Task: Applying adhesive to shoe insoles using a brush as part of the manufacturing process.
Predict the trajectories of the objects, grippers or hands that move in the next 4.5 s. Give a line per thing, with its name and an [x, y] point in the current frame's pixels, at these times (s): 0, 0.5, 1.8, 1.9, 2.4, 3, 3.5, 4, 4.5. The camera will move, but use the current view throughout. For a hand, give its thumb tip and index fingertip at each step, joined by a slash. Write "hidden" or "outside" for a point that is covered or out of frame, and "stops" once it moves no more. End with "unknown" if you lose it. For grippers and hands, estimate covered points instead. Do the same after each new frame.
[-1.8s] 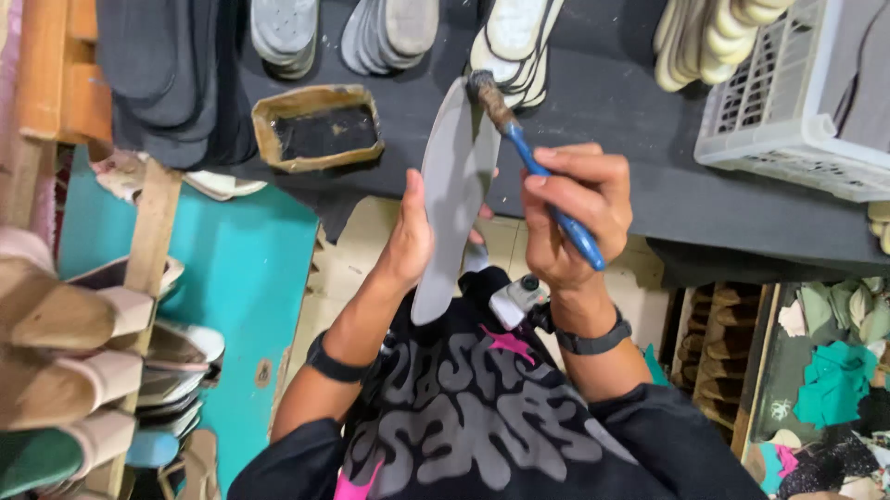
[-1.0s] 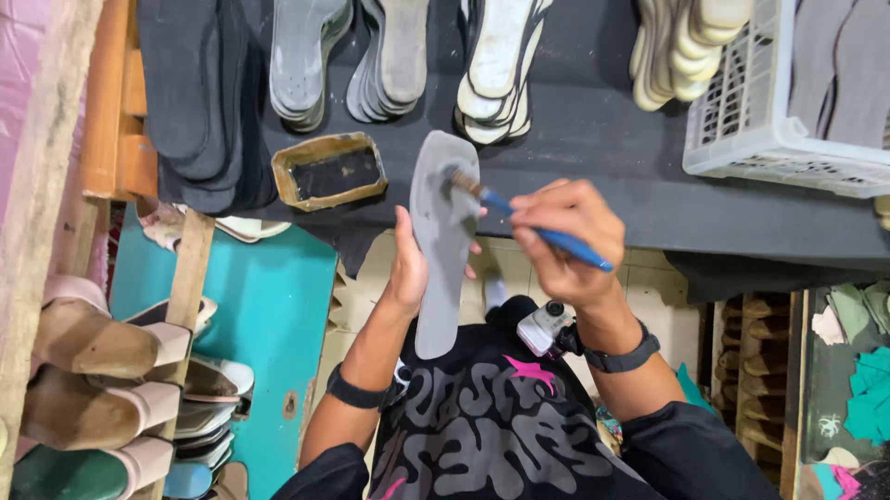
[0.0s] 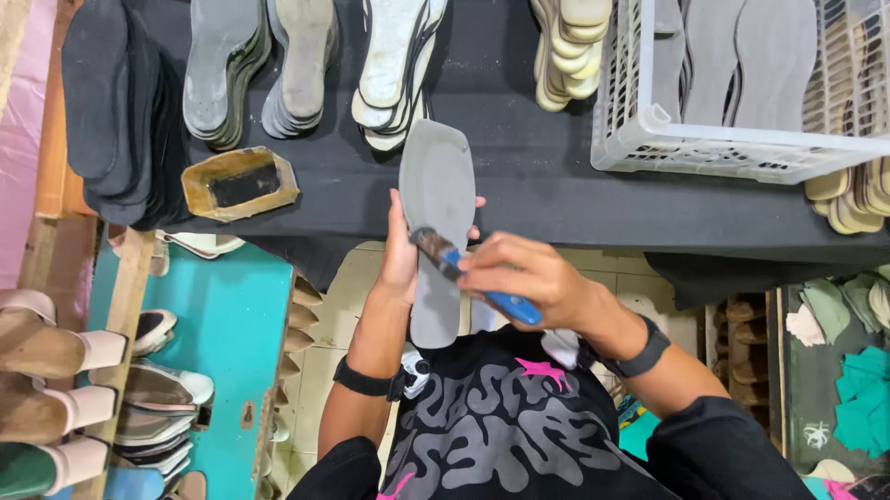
gray foam insole: [438, 225] [448, 222] [410, 174] [408, 169] [424, 153] [446, 124] [460, 126] [457, 131] [437, 120]
blue-handled glue brush: [476, 276] [492, 249] [457, 252] [457, 275] [477, 234] [497, 219] [524, 197] [539, 216] [534, 239]
left hand: [390, 189]/[462, 183] [394, 183]/[473, 176] [348, 138]/[433, 127] [347, 132]/[430, 121] [366, 113]/[447, 104] [388, 78]/[474, 76] [405, 81]/[492, 82] [403, 88]/[491, 89] [379, 80]/[466, 71]
right hand: [477, 286]/[467, 275] [488, 257]/[488, 248] [451, 260]/[450, 252] [451, 278]/[448, 271] [471, 244]/[472, 232] [490, 225]/[494, 212] [510, 210]/[515, 200] [522, 235]/[524, 224] [516, 260]/[521, 250]

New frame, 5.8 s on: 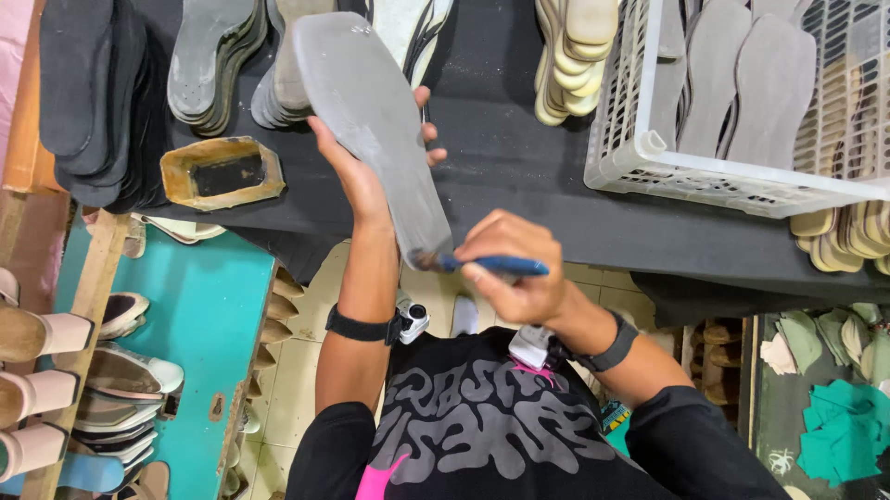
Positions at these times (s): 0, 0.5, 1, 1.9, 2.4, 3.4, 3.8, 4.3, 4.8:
gray foam insole: [381, 136] [412, 157] [450, 202] [460, 220] [454, 221] [457, 231] [446, 230] [439, 220] [423, 215]
blue-handled glue brush: [480, 262] [477, 299] [515, 287] [554, 249] [531, 236] [528, 209] [526, 222] [497, 264] [475, 300]
left hand: [309, 123]/[391, 80] [346, 133]/[437, 111] [397, 162]/[483, 163] [417, 177]/[479, 183] [418, 178]/[475, 190] [419, 183]/[474, 195] [404, 180]/[463, 193] [393, 176]/[450, 186] [375, 168]/[438, 175]
right hand: [464, 269]/[466, 259] [464, 303]/[467, 296] [503, 288]/[505, 280] [541, 248]/[547, 240] [527, 250]/[526, 231] [522, 214]/[529, 201] [505, 239]/[508, 227] [486, 282]/[485, 270] [472, 312]/[461, 296]

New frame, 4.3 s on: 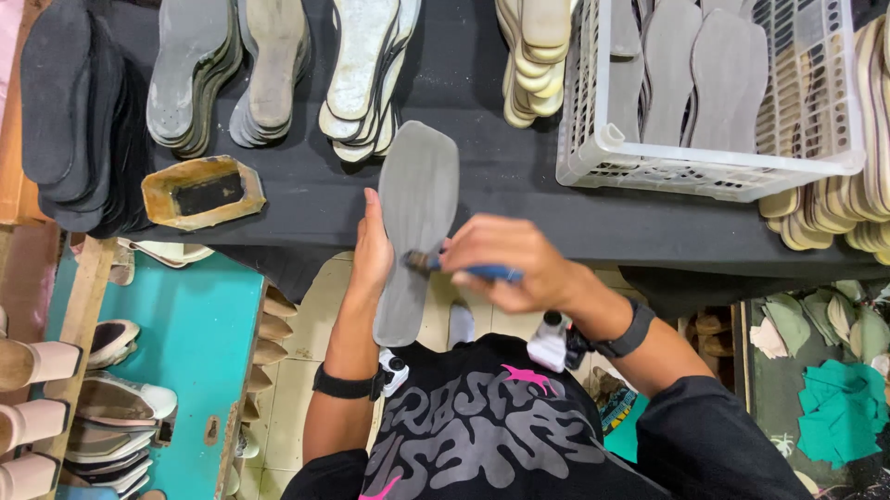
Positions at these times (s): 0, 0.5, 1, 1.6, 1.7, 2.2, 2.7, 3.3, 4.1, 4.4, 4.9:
gray foam insole: [414, 231] [398, 226] [398, 226] [393, 221] [390, 219] [395, 219] [394, 226] [408, 243] [405, 245] [391, 242] [402, 254]
blue-handled glue brush: [463, 267] [444, 303] [439, 267] [441, 265] [440, 290] [433, 269] [437, 255] [463, 191] [437, 206] [423, 290] [423, 247]
left hand: [364, 191]/[423, 197] [346, 185]/[410, 187] [344, 186]/[413, 188] [337, 181]/[407, 184] [333, 179]/[405, 182] [342, 180]/[402, 177] [345, 186]/[404, 181] [367, 200]/[425, 198] [359, 202]/[422, 197] [335, 202]/[414, 192] [364, 211]/[422, 207]
right hand: [454, 285]/[451, 273] [443, 315]/[430, 300] [442, 273]/[433, 259] [443, 273]/[435, 260] [441, 301]/[430, 287] [436, 273]/[426, 260] [440, 262]/[433, 249] [448, 205]/[447, 192] [428, 225]/[425, 209] [420, 304]/[413, 292] [427, 258]/[415, 243]

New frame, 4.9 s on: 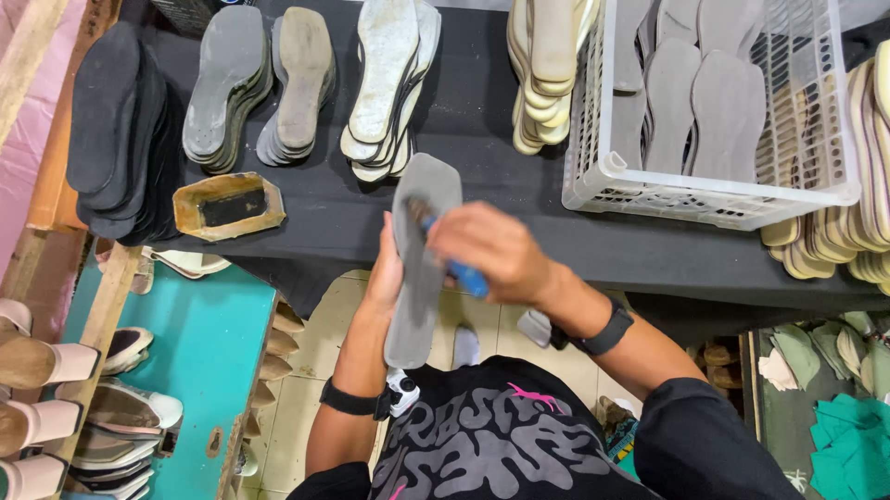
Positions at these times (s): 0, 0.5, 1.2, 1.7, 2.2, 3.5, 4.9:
gray foam insole: [419, 260] [433, 263] [419, 248] [364, 249] [296, 239] [262, 254] [265, 187]
blue-handled glue brush: [446, 247] [471, 206] [475, 225] [406, 199] [316, 214] [248, 243] [197, 311]
left hand: [384, 216]/[440, 216] [400, 219]/[450, 219] [376, 212]/[439, 205] [311, 214]/[382, 205] [245, 203]/[322, 199] [221, 205]/[301, 218] [212, 142]/[300, 151]
right hand: [449, 259]/[439, 242] [458, 227]/[462, 200] [472, 237]/[469, 224] [398, 215]/[393, 205] [310, 225]/[301, 219] [249, 233]/[241, 225] [188, 328]/[182, 314]

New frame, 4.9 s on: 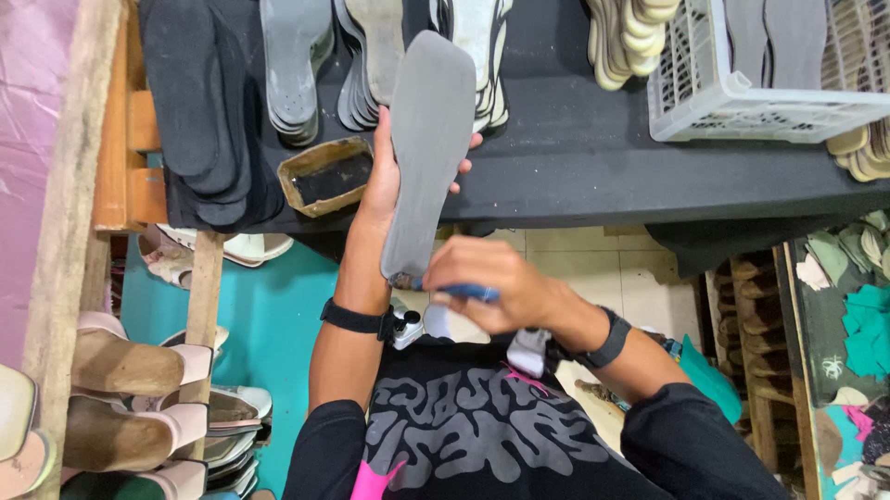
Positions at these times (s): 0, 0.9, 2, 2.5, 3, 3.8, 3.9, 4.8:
gray foam insole: [427, 156] [438, 184] [449, 161] [454, 160] [456, 158] [367, 221] [354, 235] [299, 229]
blue-handled glue brush: [446, 286] [502, 237] [525, 229] [539, 223] [552, 250] [544, 164] [526, 161] [371, 161]
left hand: [377, 110]/[459, 113] [390, 143]/[468, 141] [390, 143]/[462, 118] [396, 143]/[465, 111] [399, 143]/[469, 108] [301, 220]/[363, 168] [285, 230]/[347, 179] [244, 204]/[311, 178]
right hand: [437, 306]/[435, 291] [488, 237]/[489, 227] [528, 239]/[530, 231] [548, 242]/[554, 234] [576, 263]/[576, 260] [549, 161]/[543, 154] [527, 156]/[521, 150] [364, 192]/[343, 162]

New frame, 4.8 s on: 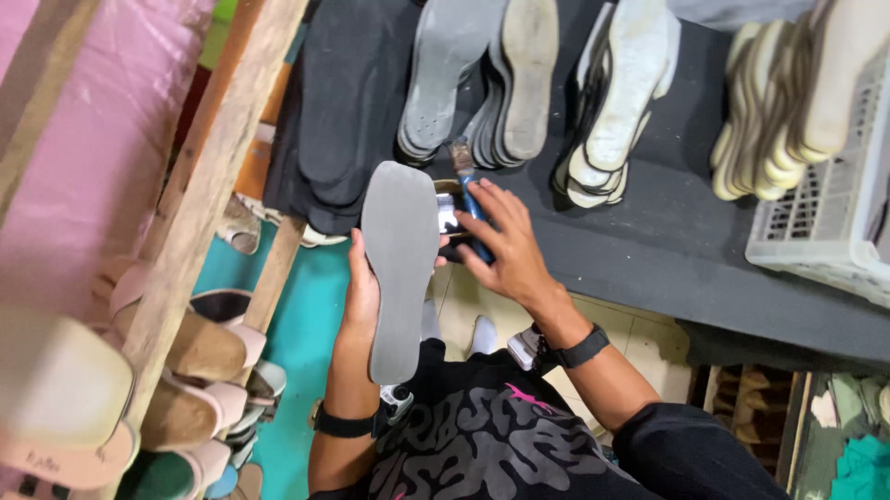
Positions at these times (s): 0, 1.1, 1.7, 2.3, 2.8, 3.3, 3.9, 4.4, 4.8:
gray foam insole: [399, 268] [759, 307] outside outside outside [888, 108] [834, 126] stops
blue-handled glue brush: [471, 201] [408, 177] stops
left hand: [354, 228]/[423, 217] [774, 248]/[820, 274] outside outside outside outside outside outside outside
right hand: [468, 245]/[462, 213] [805, 370]/[824, 342] outside outside outside outside outside outside outside

